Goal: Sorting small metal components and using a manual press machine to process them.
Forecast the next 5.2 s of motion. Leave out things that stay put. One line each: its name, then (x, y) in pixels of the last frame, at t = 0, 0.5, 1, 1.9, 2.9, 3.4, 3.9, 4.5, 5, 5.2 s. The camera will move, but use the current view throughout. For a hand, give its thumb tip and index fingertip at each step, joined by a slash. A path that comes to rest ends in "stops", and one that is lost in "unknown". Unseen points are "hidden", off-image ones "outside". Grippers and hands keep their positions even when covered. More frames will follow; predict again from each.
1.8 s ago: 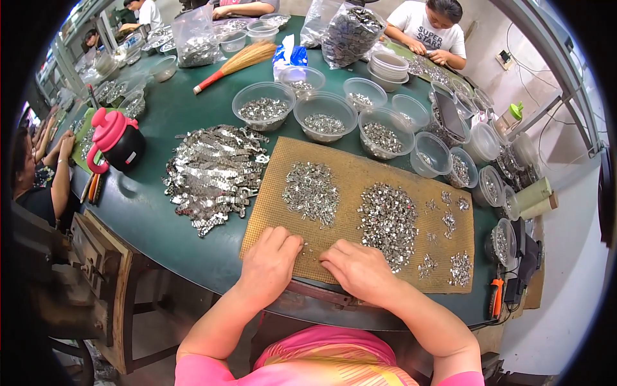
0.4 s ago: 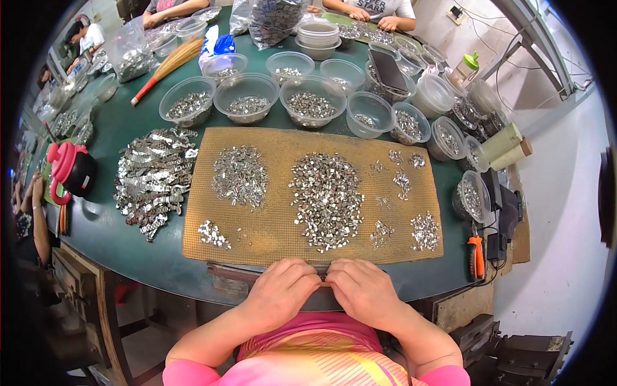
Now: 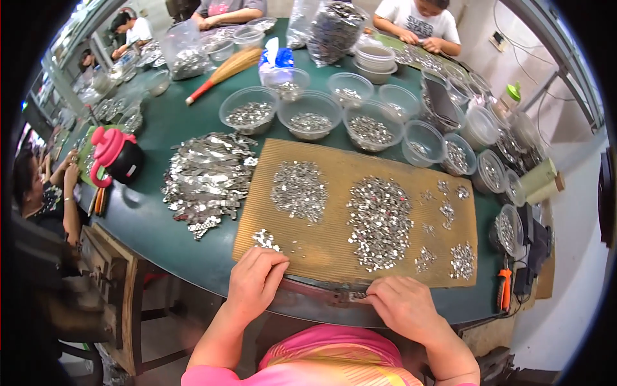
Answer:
left hand: (285, 264)/(283, 260) (287, 258)/(289, 252) (291, 257)/(290, 252) (293, 254)/(293, 252) (348, 299)/(353, 290) (350, 281)/(356, 265) (355, 271)/(353, 265) (350, 275)/(352, 268) (351, 281)/(352, 276) (358, 284)/(358, 278)
right hand: (370, 298)/(371, 295) (304, 250)/(303, 245) (311, 253)/(316, 248) (369, 302)/(368, 295) (389, 271)/(384, 257) (397, 289)/(387, 275) (400, 263)/(400, 254) (403, 297)/(404, 291) (402, 280)/(404, 273) (395, 271)/(398, 267)

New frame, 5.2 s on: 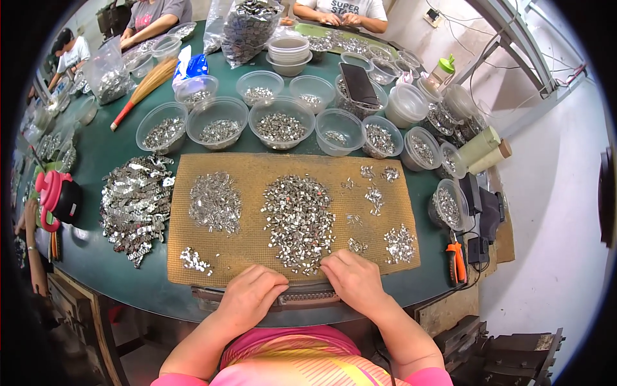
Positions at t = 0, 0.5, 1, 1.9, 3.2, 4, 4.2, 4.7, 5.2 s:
left hand: (284, 288)/(282, 283) (326, 299)/(329, 293) (302, 286)/(303, 280) (312, 277)/(308, 274) (291, 280)/(291, 275) (299, 282)/(300, 277) (301, 279)/(301, 276) (295, 277)/(291, 273) (310, 299)/(310, 293)
right hand: (324, 268)/(325, 264) (329, 271)/(334, 266) (332, 297)/(336, 291) (324, 267)/(325, 262) (324, 293)/(327, 288) (320, 274)/(322, 270) (321, 275)/(323, 272) (321, 294)/(321, 289) (317, 271)/(319, 266)

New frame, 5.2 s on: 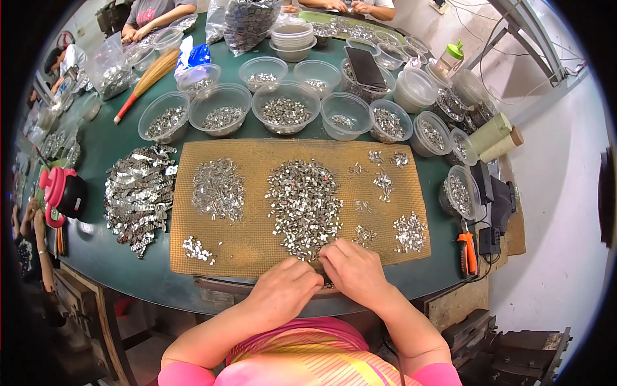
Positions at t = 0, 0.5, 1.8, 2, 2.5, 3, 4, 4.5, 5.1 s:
left hand: (316, 290)/(316, 284) (303, 265)/(303, 257) (308, 255)/(305, 251) (291, 257)/(286, 252) (280, 274)/(279, 266) (302, 289)/(304, 284) (296, 264)/(294, 259) (295, 266)/(292, 260) (289, 268)/(285, 263)
right hand: (324, 260)/(325, 255) (334, 265)/(337, 261) (329, 262)/(332, 259) (322, 282)/(324, 277) (316, 288)/(316, 280) (318, 261)/(322, 257) (305, 291)/(305, 285) (318, 265)/(319, 260) (320, 262)/(324, 258)

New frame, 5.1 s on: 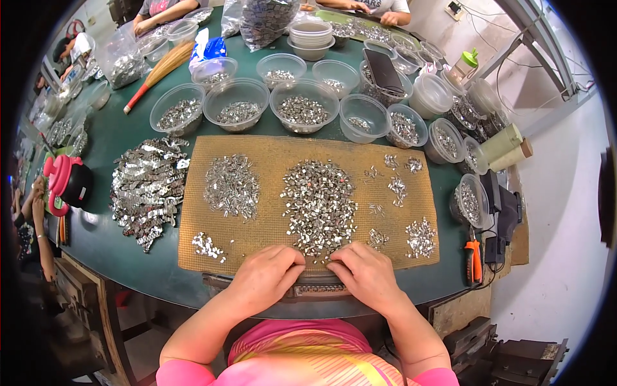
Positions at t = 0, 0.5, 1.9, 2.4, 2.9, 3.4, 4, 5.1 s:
slotted metal link jig: (317, 289) (317, 289) (323, 288) (321, 288) (326, 289) (333, 289) (328, 292) (360, 291)
flat rusty metal plate: (218, 282) (218, 282) (218, 282) (218, 282) (218, 282) (218, 282) (256, 291) (364, 292)
left hand: (302, 269)/(298, 264) (301, 293)/(300, 288) (302, 292)/(303, 283) (304, 293)/(303, 284) (301, 294)/(302, 284) (305, 292)/(301, 284) (244, 293)/(229, 275) (342, 305)/(351, 286)
right hand: (332, 264)/(336, 260) (324, 279)/(328, 275) (347, 293)/(345, 286) (345, 290)/(344, 283) (352, 288)/(353, 282) (364, 287)/(366, 280) (361, 289)/(366, 280) (380, 290)/(379, 278)

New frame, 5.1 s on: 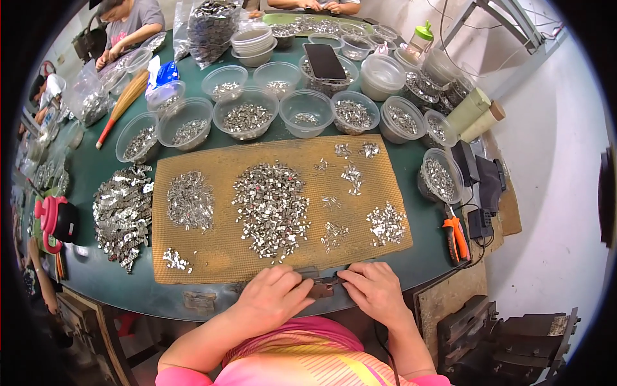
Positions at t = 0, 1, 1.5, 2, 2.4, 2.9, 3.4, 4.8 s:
slotted metal link jig: (318, 288) (296, 300) (285, 298) stops
left hand: (307, 303)/(309, 283) (272, 310)/(266, 293) (271, 310)/(263, 290) (233, 272)/(228, 259) (210, 233)/(210, 228) (212, 233)/(209, 230) (207, 232)/(205, 229) (213, 242)/(210, 237)
right hand: (347, 284)/(343, 272) (337, 304)/(328, 275) (333, 167)/(334, 162) (342, 196)/(342, 193) (338, 274)/(337, 269) (324, 295)/(323, 291) (337, 286)/(329, 276) (319, 297)/(319, 291)

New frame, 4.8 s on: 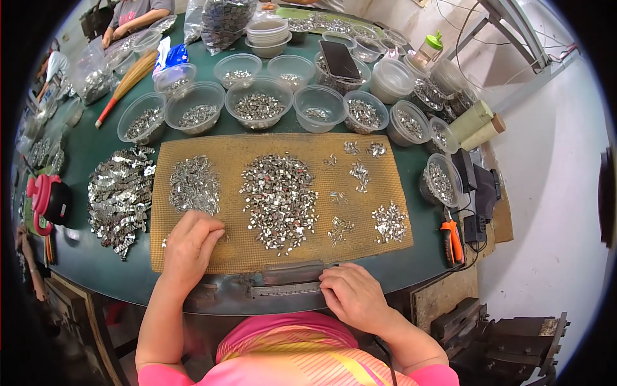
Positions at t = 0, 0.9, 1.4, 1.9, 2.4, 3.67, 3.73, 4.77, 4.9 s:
left hand: (219, 231)/(217, 225) (252, 275)/(252, 270) (262, 286)/(261, 280) (270, 298)/(270, 291) (271, 302)/(274, 294) (232, 251)/(227, 250) (235, 253)/(229, 252) (248, 274)/(249, 257) (252, 275)/(251, 262)
right hand: (324, 290)/(326, 284) (328, 290)/(325, 285) (355, 228)/(357, 224) (357, 233)/(360, 229) (335, 282)/(335, 275) (355, 238)/(358, 232) (353, 236)/(358, 232) (317, 291)/(317, 285) (316, 292)/(316, 285)

